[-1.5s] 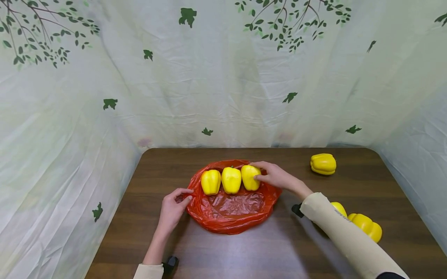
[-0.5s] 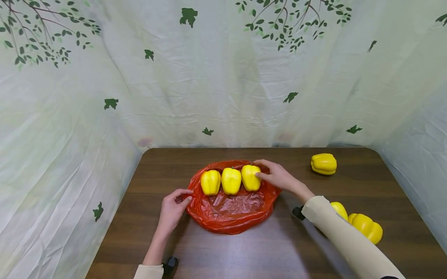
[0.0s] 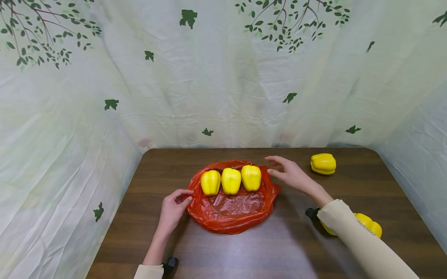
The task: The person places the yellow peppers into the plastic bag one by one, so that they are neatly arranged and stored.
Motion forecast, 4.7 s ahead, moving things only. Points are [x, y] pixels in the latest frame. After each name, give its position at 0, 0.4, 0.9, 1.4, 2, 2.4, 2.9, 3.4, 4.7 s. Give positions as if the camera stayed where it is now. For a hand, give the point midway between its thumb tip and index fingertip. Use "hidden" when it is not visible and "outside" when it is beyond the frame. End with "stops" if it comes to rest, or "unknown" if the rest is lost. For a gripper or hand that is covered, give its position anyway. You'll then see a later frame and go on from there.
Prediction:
yellow bell pepper: [323, 164] [323, 164] [323, 164] [323, 164] [323, 164] [323, 163] [322, 164] [319, 163] [305, 157]
right hand: [256, 165] [272, 164] [293, 159] [312, 153] [317, 154] [316, 157] [314, 159] [309, 160] [297, 154]

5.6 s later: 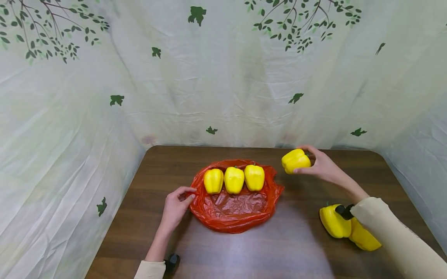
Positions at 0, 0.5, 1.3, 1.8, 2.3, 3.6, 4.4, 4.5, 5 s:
yellow bell pepper: [296, 161] [285, 167] [268, 171] [256, 177] [242, 185] [220, 204] [218, 207] stops
right hand: [286, 159] [275, 165] [258, 169] [245, 175] [232, 184] [209, 204] [207, 207] [207, 208] [205, 209]

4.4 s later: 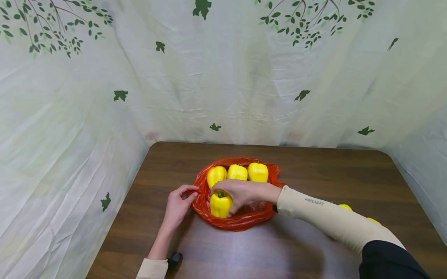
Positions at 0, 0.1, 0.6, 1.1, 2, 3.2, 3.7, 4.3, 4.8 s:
right hand: [210, 204] [210, 206] [208, 207] [208, 203] [211, 197] [252, 192] [274, 191] [303, 193] [324, 198]

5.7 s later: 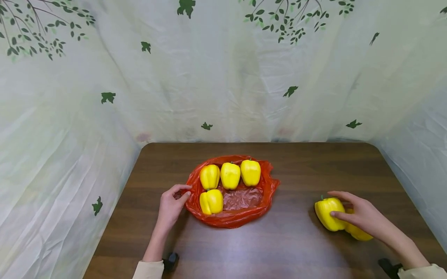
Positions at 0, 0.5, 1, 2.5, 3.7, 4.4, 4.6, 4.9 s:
yellow bell pepper: [330, 214] [326, 211] [320, 212] [300, 214] [278, 208] [264, 196] [261, 194] [256, 192]
right hand: [319, 203] [313, 201] [308, 202] [293, 206] [272, 199] [257, 188] [253, 186] [248, 183]

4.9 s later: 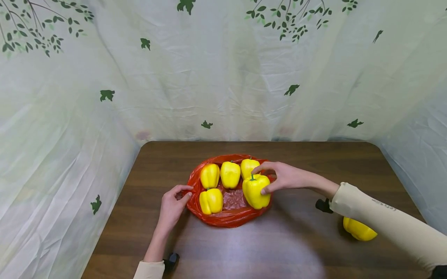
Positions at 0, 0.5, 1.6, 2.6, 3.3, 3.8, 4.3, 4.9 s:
yellow bell pepper: [256, 191] [248, 191] [240, 198] [233, 200] stops
right hand: [248, 183] [238, 182] [228, 190] [224, 195] [229, 191] [240, 187] [266, 186] [301, 188]

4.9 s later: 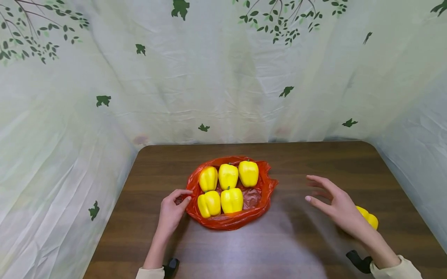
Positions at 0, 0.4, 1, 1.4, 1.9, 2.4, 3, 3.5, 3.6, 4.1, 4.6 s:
yellow bell pepper: [365, 219] [365, 219] [365, 219] [365, 219] [365, 219] [355, 219] [351, 218] [337, 215] [335, 215] [323, 209] [309, 202]
right hand: [298, 187] [321, 193] [349, 204] [357, 206] [360, 214] [358, 221] [348, 217] [336, 213] [333, 212] [320, 207] [307, 200]

